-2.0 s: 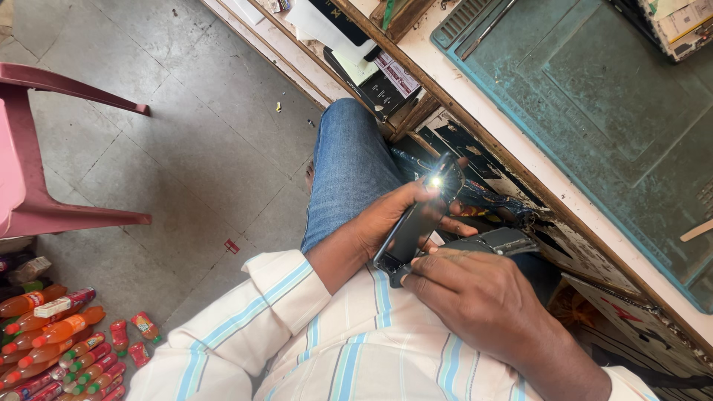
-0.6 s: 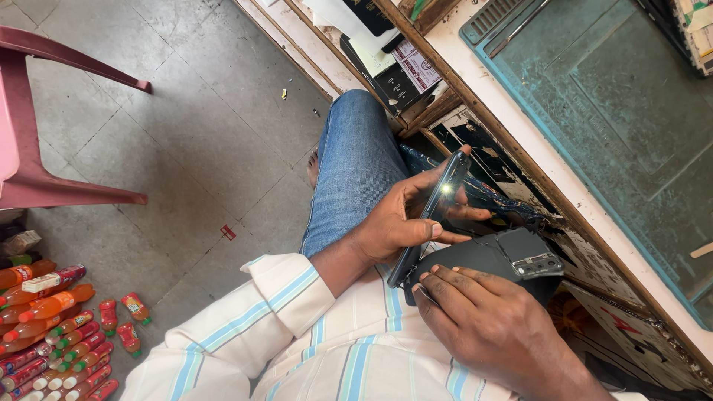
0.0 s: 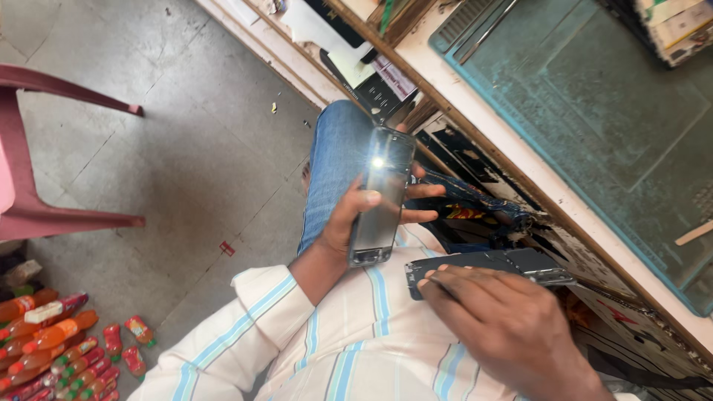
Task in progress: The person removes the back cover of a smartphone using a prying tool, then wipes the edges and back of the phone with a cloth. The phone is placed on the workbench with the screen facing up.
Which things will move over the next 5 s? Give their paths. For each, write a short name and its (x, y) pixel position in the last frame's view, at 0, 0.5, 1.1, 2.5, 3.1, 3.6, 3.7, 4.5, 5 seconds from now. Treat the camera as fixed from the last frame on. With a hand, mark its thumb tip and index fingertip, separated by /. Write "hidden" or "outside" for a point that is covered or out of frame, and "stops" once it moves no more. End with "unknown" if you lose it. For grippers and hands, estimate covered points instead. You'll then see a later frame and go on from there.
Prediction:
opened smartphone body: (381, 197) (407, 212) (456, 219) (443, 226) (442, 227) (438, 214) (438, 212) (426, 190) (429, 186)
black phone back cover: (490, 267) (569, 270) (559, 225) (481, 245) (480, 245) (475, 237) (475, 238) (454, 223) (464, 214)
black suction cup tool: hidden hidden hidden (604, 216) (605, 207) (579, 217) (569, 224) (533, 300) (570, 286)
left hand: (377, 193)/(411, 152) (402, 206)/(442, 136) (461, 205)/(515, 190) (472, 250)/(513, 223) (476, 251)/(513, 222) (469, 235)/(500, 178) (468, 232)/(504, 194) (450, 215)/(477, 153) (449, 209)/(492, 186)
right hand: (443, 303)/(429, 282) (545, 351)/(532, 325) (549, 287)/(557, 287) (558, 222)/(570, 216) (560, 210)/(567, 188) (543, 221)/(546, 222) (533, 235)/(538, 232) (508, 313)/(508, 305) (520, 292)/(537, 286)

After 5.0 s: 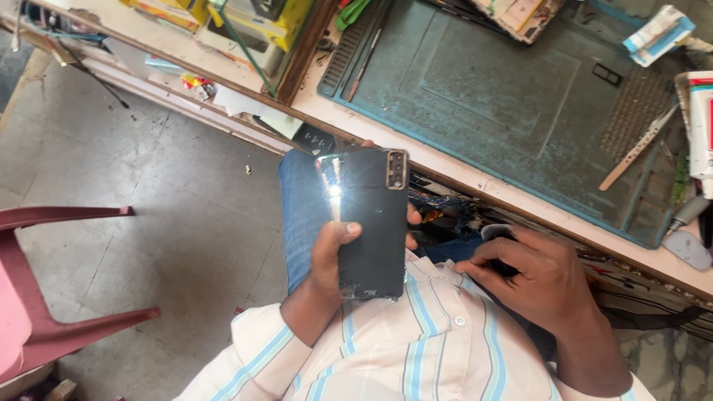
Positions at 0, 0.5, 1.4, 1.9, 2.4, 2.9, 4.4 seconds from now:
opened smartphone body: (334, 209) (344, 208) (306, 202) (326, 212) (373, 215) (392, 230) (375, 238)
black phone back cover: (373, 223) (379, 217) (345, 206) (367, 218) (402, 220) (409, 236) (490, 93)
black suction cup tool: (500, 250) (434, 276) (469, 310) (476, 265) (470, 231) (454, 229) (579, 96)
left hand: (351, 225)/(395, 188) (367, 220)/(404, 194) (339, 214)/(352, 162) (351, 224)/(376, 162) (405, 220)/(382, 152) (424, 253)/(371, 165) (382, 241)/(371, 148)
right hand: (461, 270)/(474, 259) (408, 302)/(412, 289) (464, 362)/(463, 346) (446, 280)/(468, 278) (420, 291)/(442, 224) (416, 301)/(424, 228) (507, 161)/(544, 88)

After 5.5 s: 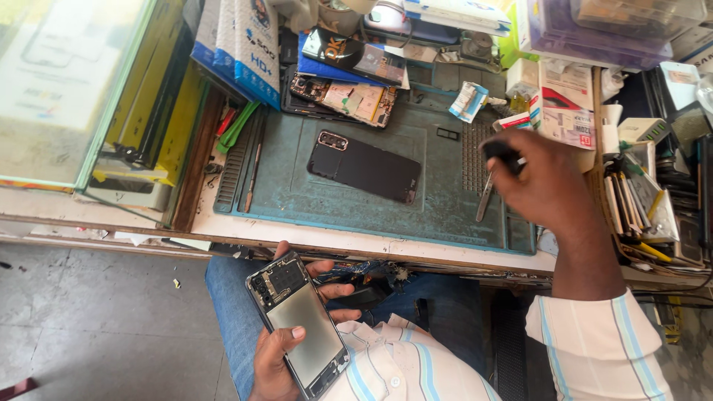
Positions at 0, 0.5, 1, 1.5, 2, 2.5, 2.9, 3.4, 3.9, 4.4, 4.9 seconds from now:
black phone back cover: (364, 167) (364, 167) (408, 162) (415, 161) (412, 157) (431, 139) stops
black suction cup tool: (501, 154) (454, 169) (467, 181) hidden hidden hidden hidden hidden hidden (555, 164) (590, 176)
right hand: (486, 158)/(487, 134) (422, 188)/(439, 171) (435, 196)/(444, 158) (451, 140)/(458, 134) (423, 166)/(425, 148) (440, 166)/(443, 145) (467, 146)/(480, 148) (483, 169)/(479, 159) (541, 133)/(519, 137) (552, 156)/(559, 135) (593, 161)/(608, 154)

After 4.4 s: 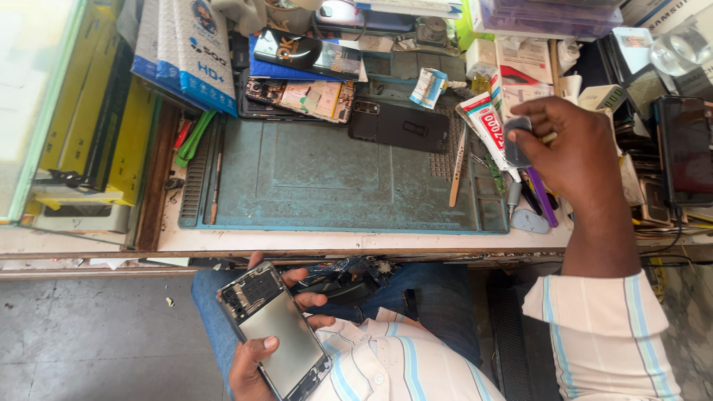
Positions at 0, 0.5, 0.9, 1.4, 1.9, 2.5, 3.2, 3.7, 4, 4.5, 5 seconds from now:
opened smartphone body: (274, 332) (272, 328) (299, 297) (315, 272) (329, 265) (336, 260) (350, 253) (352, 214) (349, 201) (345, 195) (339, 200)
black suction cup tool: (518, 143) (553, 152) (547, 154) (540, 157) stops
left hand: (275, 331)/(256, 257) (274, 332)/(256, 253) (265, 291)/(287, 216) (254, 255)/(287, 199) (316, 263)/(316, 236) (327, 265)/(329, 250) (317, 265)/(302, 232) (307, 248)/(284, 212) (301, 228)/(284, 202) (300, 228)/(280, 201) (297, 232)/(278, 198)
right hand: (514, 135)/(518, 113) (554, 136)/(568, 127) (477, 180)/(481, 173) (355, 306)/(344, 296) (366, 299)/(356, 287) (377, 287)/(369, 260) (395, 267)/(385, 245) (393, 217)/(384, 194) (383, 199)/(376, 177) (377, 203)/(376, 159) (386, 233)/(386, 158)

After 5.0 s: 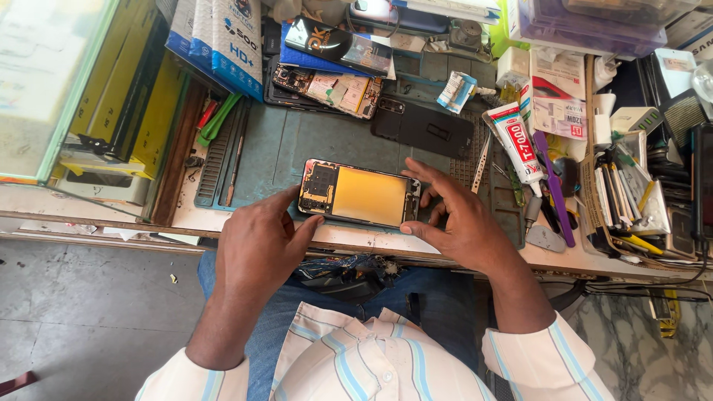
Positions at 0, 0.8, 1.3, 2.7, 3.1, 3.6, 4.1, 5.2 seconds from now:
left hand: (316, 222)/(299, 187) (303, 210)/(294, 176) (292, 174)/(297, 157) (301, 179)/(304, 158) (298, 180)/(303, 159) (298, 178)/(305, 158) (298, 178)/(301, 158) (298, 182)/(304, 175)
right hand: (403, 232)/(411, 158) (486, 195)/(491, 171) (440, 217)/(438, 197) (575, 172)/(581, 162) (511, 173)/(520, 154) (544, 145)/(552, 129) (559, 211)/(573, 201) (568, 204)/(580, 195)

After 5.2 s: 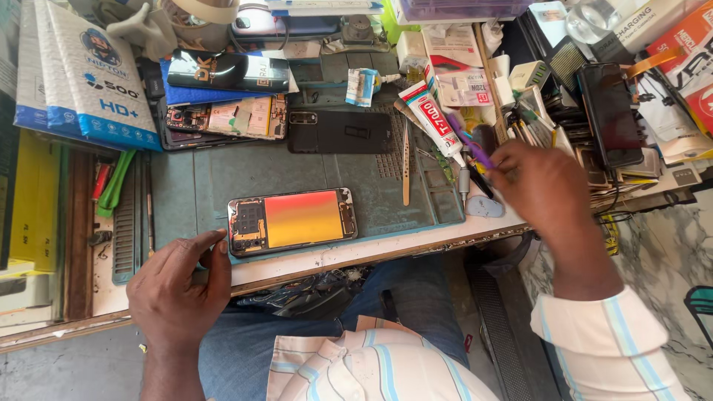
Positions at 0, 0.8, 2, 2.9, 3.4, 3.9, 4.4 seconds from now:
purple toothbrush: (472, 147) (460, 126) (490, 97) (467, 159) stops
T-7000 glue tube: (432, 119) (432, 119) (464, 92) (430, 126) stops
right hand: (490, 172)/(498, 161) (471, 147)/(480, 139) (476, 124)/(494, 109) (492, 151)/(490, 139) (498, 142)/(496, 137) (503, 194)/(499, 187) (497, 186)/(509, 185)

